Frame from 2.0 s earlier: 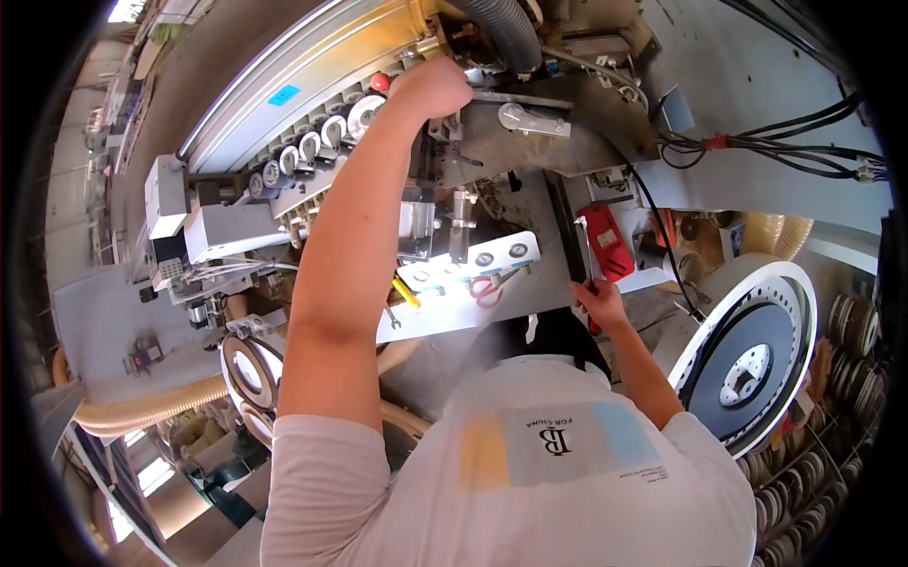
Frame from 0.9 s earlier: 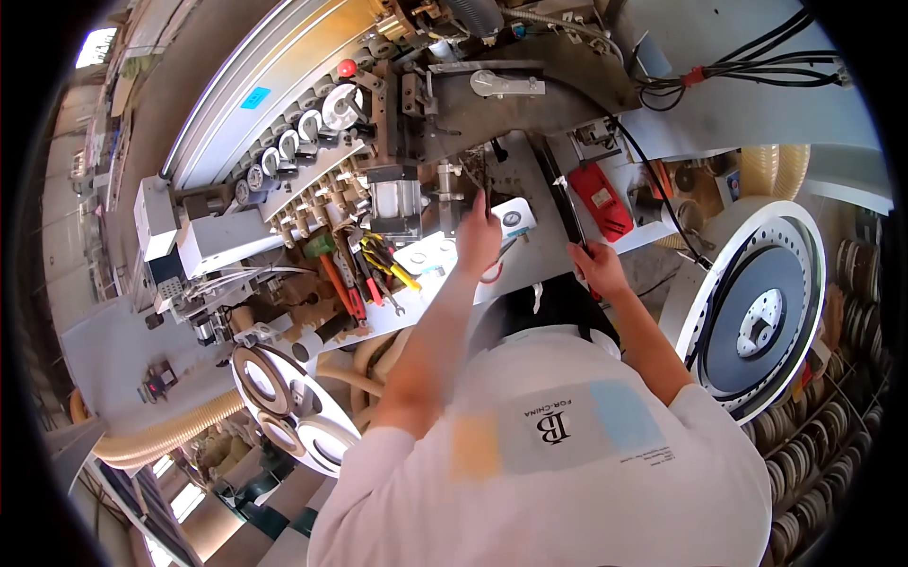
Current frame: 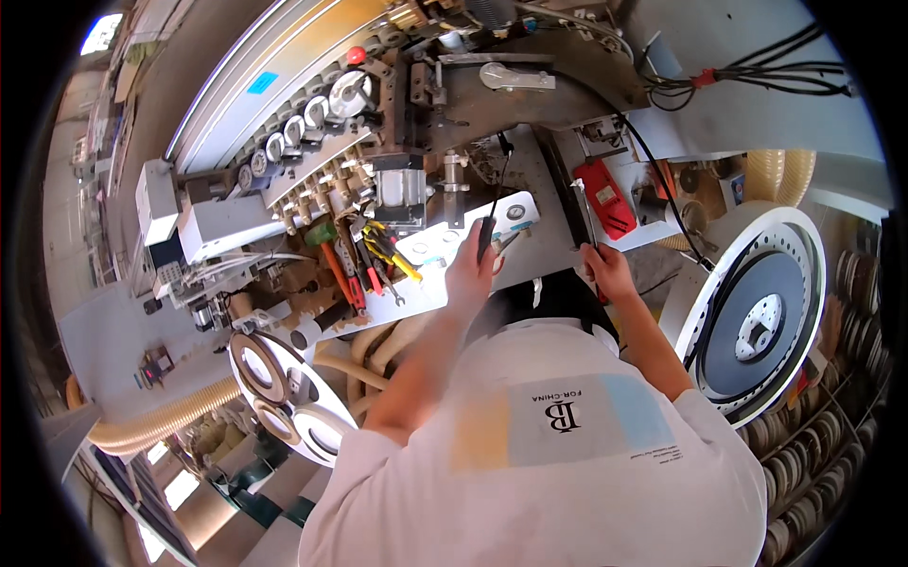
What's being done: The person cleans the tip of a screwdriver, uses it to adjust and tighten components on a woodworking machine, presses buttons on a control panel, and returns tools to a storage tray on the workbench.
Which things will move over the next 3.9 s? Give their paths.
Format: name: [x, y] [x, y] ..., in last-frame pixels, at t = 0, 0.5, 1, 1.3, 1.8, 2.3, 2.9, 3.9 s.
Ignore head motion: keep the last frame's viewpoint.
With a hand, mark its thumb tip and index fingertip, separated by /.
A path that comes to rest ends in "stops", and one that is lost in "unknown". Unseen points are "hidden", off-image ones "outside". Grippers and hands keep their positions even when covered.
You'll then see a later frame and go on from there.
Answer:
long screwdriver with red and black handle: [592, 235] [568, 243] [505, 245] [494, 272] [496, 275] [502, 264] [454, 262] [499, 247]
black-handled screwdriver: [492, 213] [384, 284] hidden hidden hidden hidden hidden hidden
left hand: [490, 253]/[475, 226] [404, 297]/[391, 297] [506, 290]/[502, 266] [497, 304]/[491, 293] [490, 315]/[484, 305] [487, 318]/[481, 308] [463, 285]/[466, 291] [484, 305]/[479, 298]
right hand: [586, 246]/[586, 262] [561, 256]/[568, 260] [491, 268]/[497, 268] [505, 226]/[508, 226] [525, 230]/[529, 216] [529, 222]/[527, 218] [537, 177]/[537, 190] [524, 192]/[524, 193]

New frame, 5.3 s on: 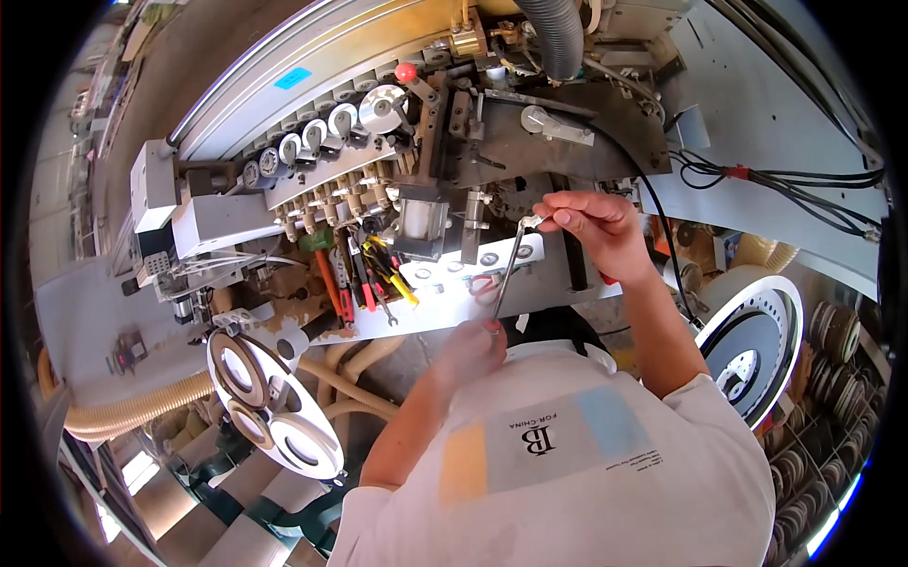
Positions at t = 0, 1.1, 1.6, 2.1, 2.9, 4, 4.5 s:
long screwdriver with red and black handle: [502, 293] [515, 311] [398, 306] [399, 320] [393, 333] [403, 332] [410, 327]
left hand: [486, 333]/[497, 322] [497, 353]/[501, 340] [403, 329]/[425, 337] [419, 339]/[435, 348] [414, 357]/[431, 366] [425, 352]/[436, 367] [429, 348]/[438, 361]
right hand: [555, 218]/[552, 207] [565, 254]/[563, 244] [522, 316]/[537, 321] [482, 275]/[503, 272] [390, 282]/[389, 280] [311, 130]/[339, 112] [359, 157]/[370, 170]

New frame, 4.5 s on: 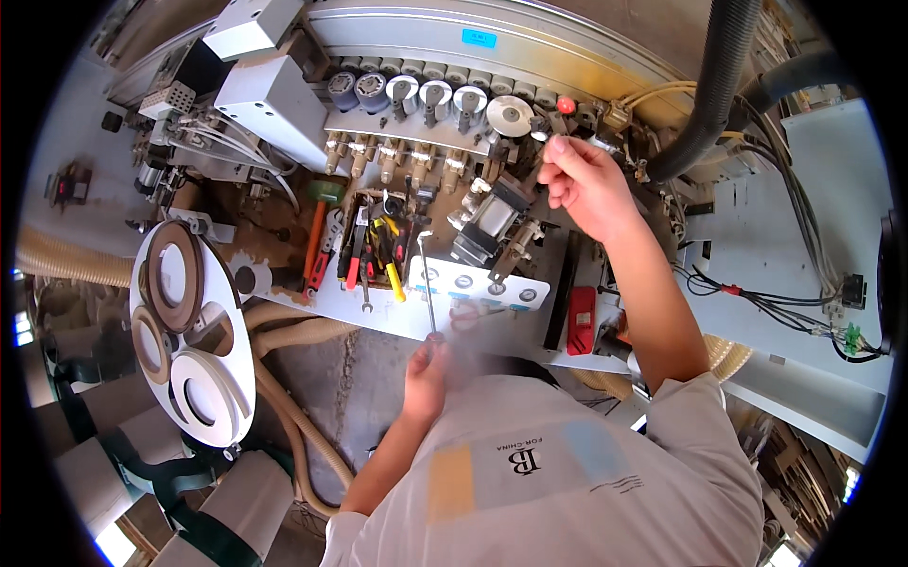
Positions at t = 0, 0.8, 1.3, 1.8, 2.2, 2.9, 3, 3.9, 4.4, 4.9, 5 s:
long screwdriver with red and black handle: [431, 312] [450, 243] [432, 258] [433, 276] [444, 278] [416, 286] [419, 283] [508, 302] [536, 300] [547, 291] [545, 288]
left hand: [442, 340]/[445, 357] [483, 294]/[493, 292] [466, 312]/[472, 308] [464, 321]/[460, 322] [476, 324]/[470, 328] [454, 330]/[450, 334] [454, 324]/[451, 328] [490, 356]/[486, 352] [505, 355]/[504, 349] [502, 307]/[500, 306] [502, 297]/[497, 292]
right hand: [556, 140]/[545, 153] [509, 286]/[504, 285] [499, 294]/[492, 297] [520, 298]/[515, 299] [522, 288]/[518, 290] [532, 30]/[547, 26] outside [556, 244]/[554, 237] [593, 253]/[577, 257] [612, 262]/[609, 276] [614, 267]/[606, 276]

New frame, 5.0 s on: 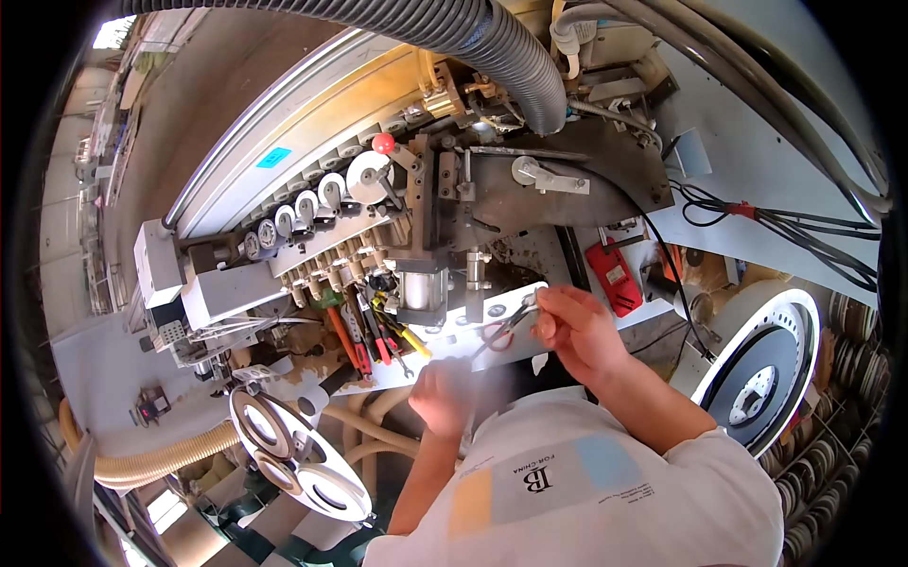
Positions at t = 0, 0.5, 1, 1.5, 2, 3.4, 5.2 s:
long screwdriver with red and black handle: [484, 346] [445, 269] [437, 174] hidden hidden hidden hidden
left hand: [464, 358]/[453, 360] [451, 320]/[437, 305] [429, 205]/[428, 183] [456, 183]/[453, 175] [466, 157]/[465, 165] [415, 174]/[452, 146] [400, 180]/[437, 153]
right hand: [544, 291]/[538, 306] [550, 261]/[547, 258] [567, 214]/[581, 224] [566, 236]/[571, 230] [559, 227]/[563, 223] [562, 216]/[571, 215] [559, 220]/[570, 219]

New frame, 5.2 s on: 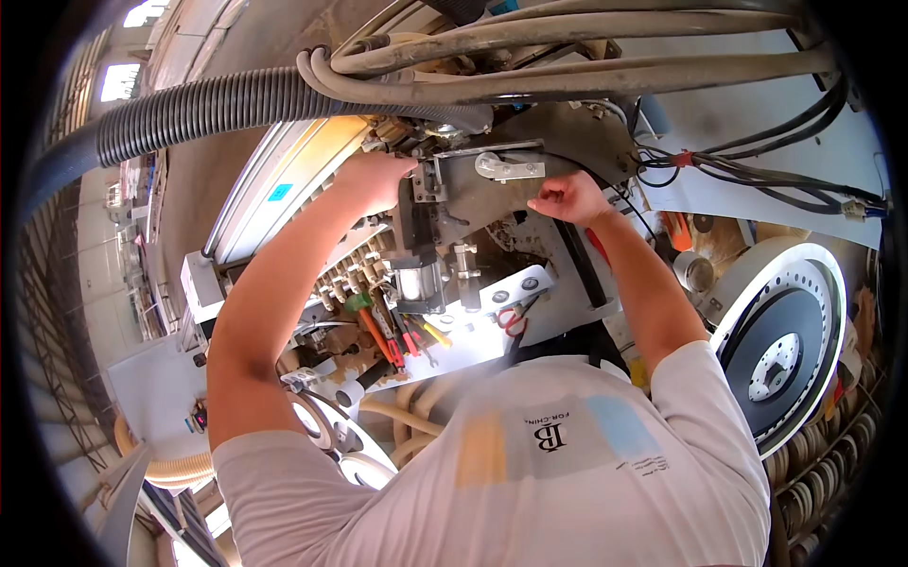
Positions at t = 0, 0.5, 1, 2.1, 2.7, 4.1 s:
long screwdriver with red and black handle: hidden hidden hidden [485, 274] [482, 334] [490, 341]
left hand: [383, 192]/[414, 163] [390, 177]/[417, 155] [402, 172]/[412, 157] [479, 335]/[466, 297] [490, 380]/[477, 348] [495, 395]/[494, 354]
right hand: [535, 205]/[549, 202] [536, 204]/[550, 201] [537, 202]/[552, 199] [535, 206]/[534, 208] [501, 277]/[490, 255] [503, 281]/[493, 266]

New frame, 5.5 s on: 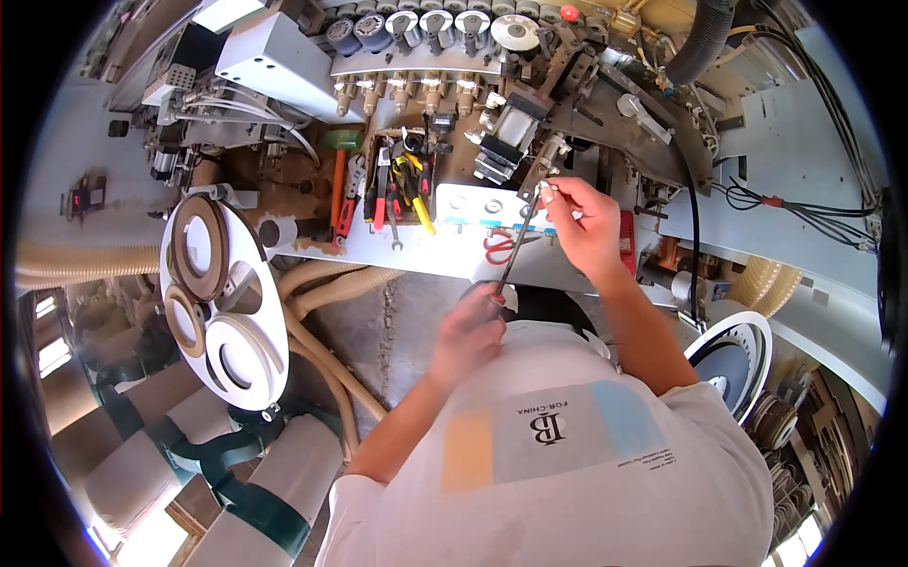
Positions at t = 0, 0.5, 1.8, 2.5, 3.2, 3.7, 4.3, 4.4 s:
long screwdriver with red and black handle: [509, 264] [397, 248] hidden hidden hidden hidden hidden hidden
left hand: [499, 326]/[494, 280] [408, 269]/[411, 262] [539, 140]/[545, 102] [532, 141]/[550, 104] stops
right hand: [545, 193]/[540, 187] [555, 265]/[559, 274] [733, 105]/[732, 110] [720, 97]/[711, 94] [727, 89]/[721, 95] [722, 89]/[716, 94] [727, 92]/[715, 96] [728, 95]/[717, 100]

